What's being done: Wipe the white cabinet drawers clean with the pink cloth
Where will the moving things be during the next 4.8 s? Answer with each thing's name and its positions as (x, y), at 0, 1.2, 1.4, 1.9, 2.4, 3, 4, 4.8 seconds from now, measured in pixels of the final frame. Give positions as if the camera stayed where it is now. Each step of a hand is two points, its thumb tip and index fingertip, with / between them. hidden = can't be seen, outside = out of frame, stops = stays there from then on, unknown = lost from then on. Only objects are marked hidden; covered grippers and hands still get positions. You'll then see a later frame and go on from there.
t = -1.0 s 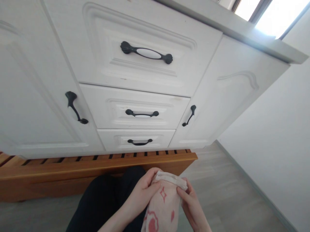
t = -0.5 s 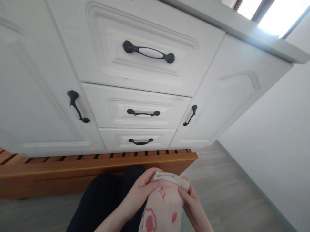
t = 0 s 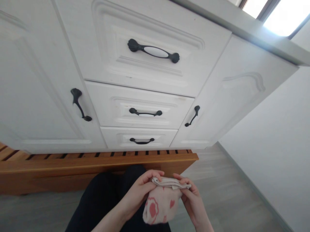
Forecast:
pink patterned cloth: (163, 200) (165, 195) (165, 197) (165, 203) (167, 193) (165, 191) (165, 189) (161, 193)
left hand: (157, 184)/(160, 182) (158, 187)/(157, 180) (158, 191)/(159, 178) (155, 190)/(160, 178) (159, 185)/(160, 175) (154, 183)/(156, 174) (152, 178)/(155, 171) (151, 182)/(150, 178)
right hand: (181, 187)/(181, 185) (181, 189)/(180, 182) (181, 189)/(181, 176) (177, 193)/(174, 183) (180, 189)/(178, 184) (182, 188)/(176, 181) (176, 188)/(175, 184) (172, 190)/(169, 187)

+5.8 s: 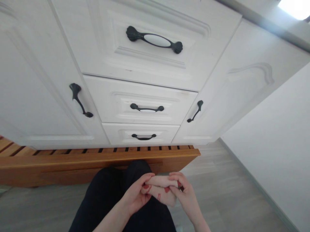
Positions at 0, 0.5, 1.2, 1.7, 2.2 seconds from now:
pink patterned cloth: (161, 189) (158, 195) (158, 194) (155, 196) (151, 187)
left hand: (151, 177)/(152, 175) (148, 182)/(148, 182) (149, 183)/(149, 182) (146, 184)/(146, 181) (146, 175)/(147, 174)
right hand: (172, 187)/(169, 182) (168, 191)/(164, 184) (169, 191)/(165, 184) (167, 197)/(163, 190) (159, 195)/(153, 177)

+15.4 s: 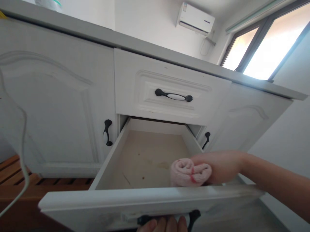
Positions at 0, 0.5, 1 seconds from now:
pink patterned cloth: (190, 173) (215, 162) (238, 153)

